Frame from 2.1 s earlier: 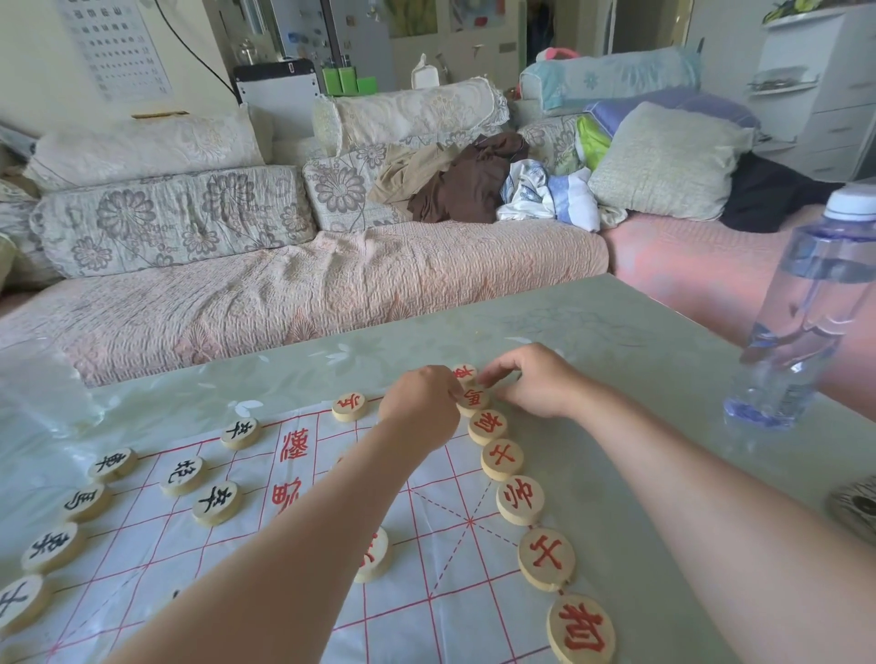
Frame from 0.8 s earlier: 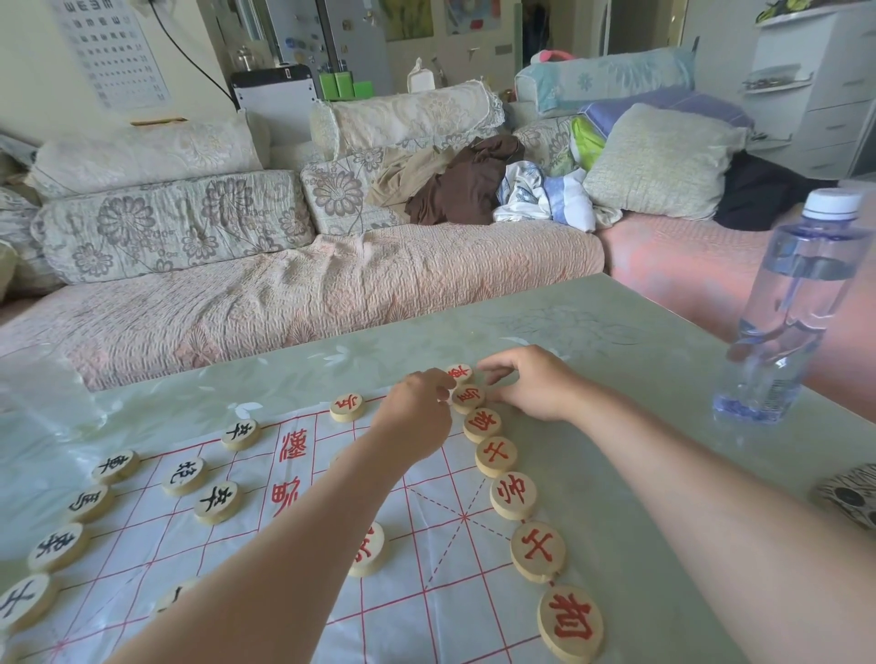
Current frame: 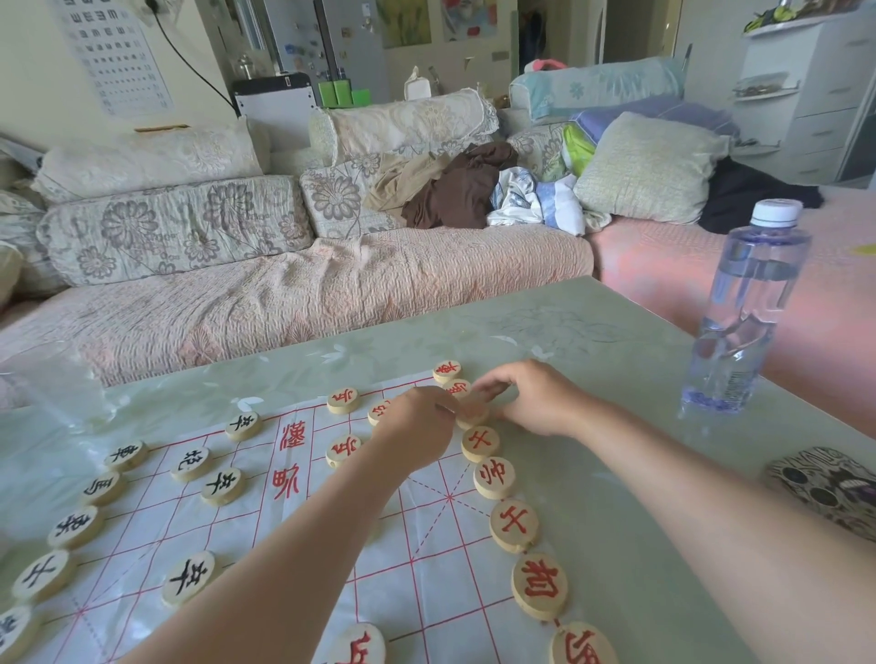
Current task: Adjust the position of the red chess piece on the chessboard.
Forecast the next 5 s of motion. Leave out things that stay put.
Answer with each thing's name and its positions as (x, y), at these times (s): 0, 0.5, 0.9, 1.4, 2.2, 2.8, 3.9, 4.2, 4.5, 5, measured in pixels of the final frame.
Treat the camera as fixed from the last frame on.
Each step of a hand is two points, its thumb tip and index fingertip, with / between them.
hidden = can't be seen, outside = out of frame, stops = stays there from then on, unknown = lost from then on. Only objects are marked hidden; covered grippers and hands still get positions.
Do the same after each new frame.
left hand: (437, 406)/(464, 409) (446, 414)/(462, 399) (448, 420)/(459, 399) (450, 421)/(456, 401) (455, 442)/(466, 426) (450, 445)/(464, 428) (465, 443)/(462, 416) (466, 467)/(468, 452) (468, 488)/(477, 459) (466, 489)/(472, 461)
right hand: (491, 413)/(472, 390) (474, 417)/(466, 400) (469, 419)/(465, 402) (475, 418)/(473, 400) (502, 429)/(487, 423) (492, 450)/(482, 424) (491, 447)/(483, 418) (523, 470)/(505, 451) (505, 488)/(496, 460) (498, 474)/(490, 448)

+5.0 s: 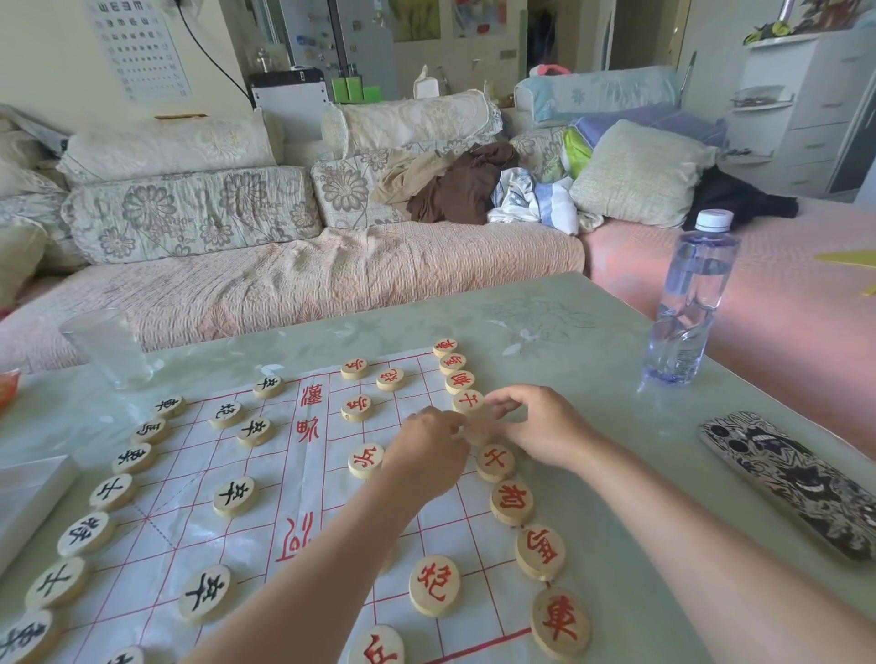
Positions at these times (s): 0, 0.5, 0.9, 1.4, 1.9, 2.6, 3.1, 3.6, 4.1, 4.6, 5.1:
left hand: (459, 434)/(464, 415) (460, 435)/(473, 415) (467, 432)/(470, 410) (471, 450)/(474, 434) (468, 458)/(475, 437) (473, 464)/(479, 442) (491, 468)/(485, 444) (486, 499)/(495, 492) (487, 505)/(498, 490) (491, 506)/(501, 479) (490, 510)/(496, 479)
right hand: (484, 424)/(479, 404) (483, 424)/(479, 407) (483, 429)/(480, 410) (519, 440)/(512, 432) (509, 468)/(495, 435) (507, 471)/(491, 435) (501, 471)/(487, 442) (543, 488)/(529, 480) (533, 510)/(510, 475) (520, 514)/(511, 474) (521, 512)/(507, 469)

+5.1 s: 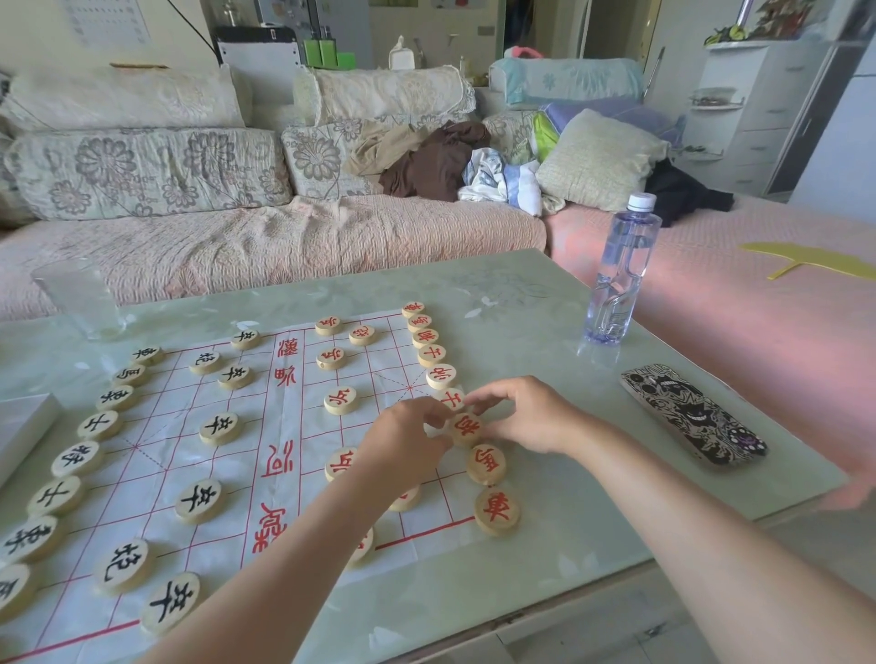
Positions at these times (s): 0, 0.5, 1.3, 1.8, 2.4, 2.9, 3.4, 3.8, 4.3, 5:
left hand: (446, 434)/(452, 410) (459, 431)/(455, 410) (468, 455)/(471, 436) (469, 470)/(471, 441) (461, 473)/(468, 438) (486, 500)/(496, 482) (491, 515)/(491, 475) (486, 510)/(487, 480) (500, 511)/(490, 486) (355, 491)/(364, 468)
right hand: (471, 435)/(462, 402) (467, 440)/(458, 409) (489, 481)/(478, 443) (490, 479)/(479, 447) (492, 468)/(496, 445) (498, 534)/(505, 492) (511, 523)/(506, 480) (500, 521)/(503, 476) (510, 526)/(503, 489) (412, 482)/(400, 450)

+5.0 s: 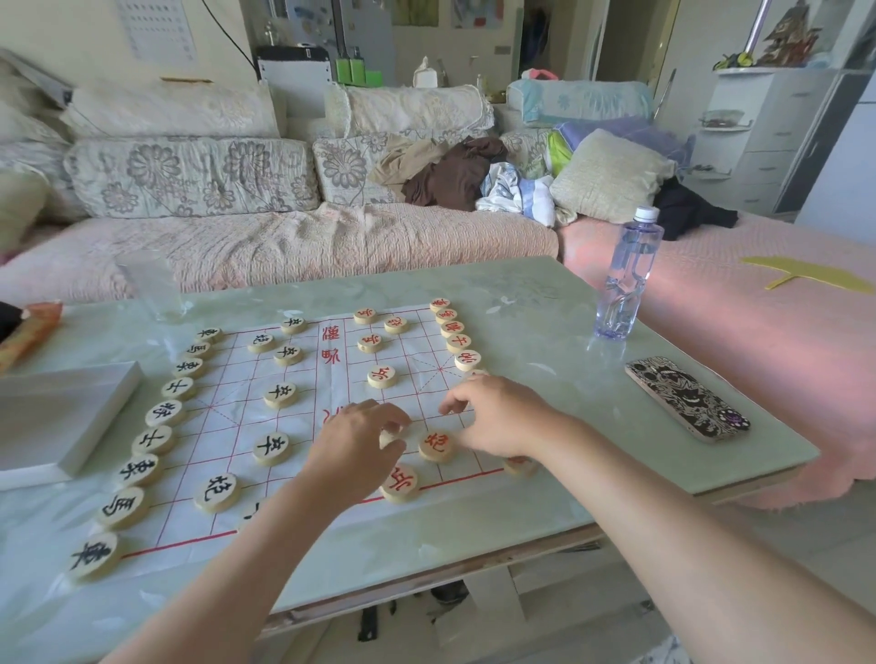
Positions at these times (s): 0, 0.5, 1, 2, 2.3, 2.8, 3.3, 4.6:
left hand: (402, 440)/(409, 423) (414, 494)/(406, 446) (406, 493)/(402, 448) (382, 442)/(378, 425) (368, 425)/(371, 395) (364, 433)/(375, 401) (401, 507)/(401, 458) (382, 432)/(379, 392)
right hand: (450, 434)/(439, 410) (432, 453)/(408, 423) (423, 459)/(412, 424) (418, 425)/(407, 396) (379, 425)/(389, 396) (401, 420)/(382, 398) (419, 451)/(409, 422) (424, 460)/(409, 431)

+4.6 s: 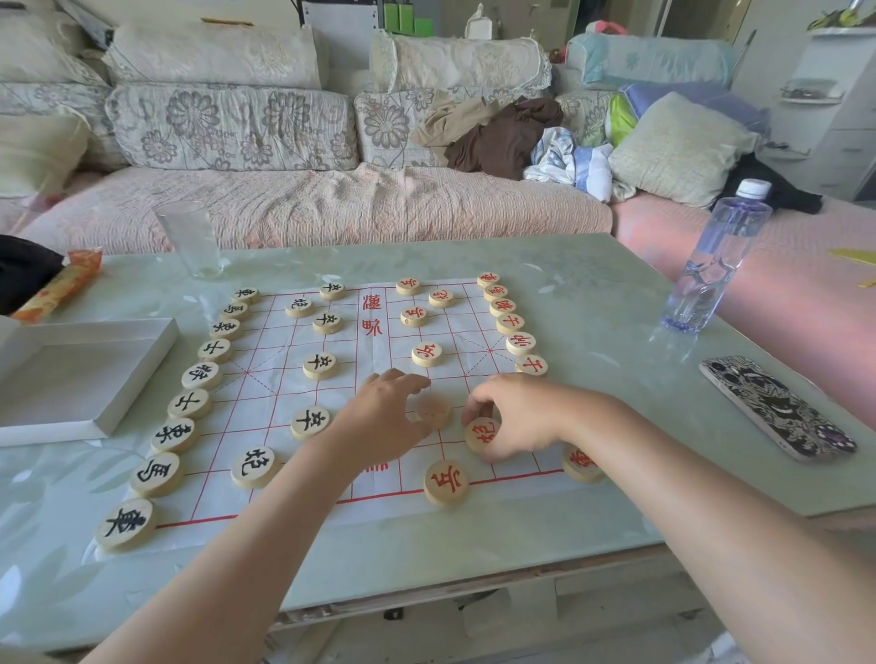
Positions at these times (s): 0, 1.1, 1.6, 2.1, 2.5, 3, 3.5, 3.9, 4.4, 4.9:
left hand: (432, 417)/(429, 373) (431, 418)/(425, 385) (433, 423)/(419, 383) (393, 351)/(411, 337) (400, 360)/(409, 337) (406, 364)/(410, 340) (420, 360)/(409, 335) (427, 360)/(411, 339) (417, 360)/(408, 328) (429, 421)/(427, 382)
right hand: (478, 453)/(462, 419) (431, 423)/(427, 397) (436, 415)/(425, 377) (449, 349)/(439, 325) (413, 356)/(417, 333) (415, 361)/(417, 327) (420, 361)/(418, 324) (424, 362)/(416, 325) (430, 356)/(421, 324) (432, 425)/(429, 395)

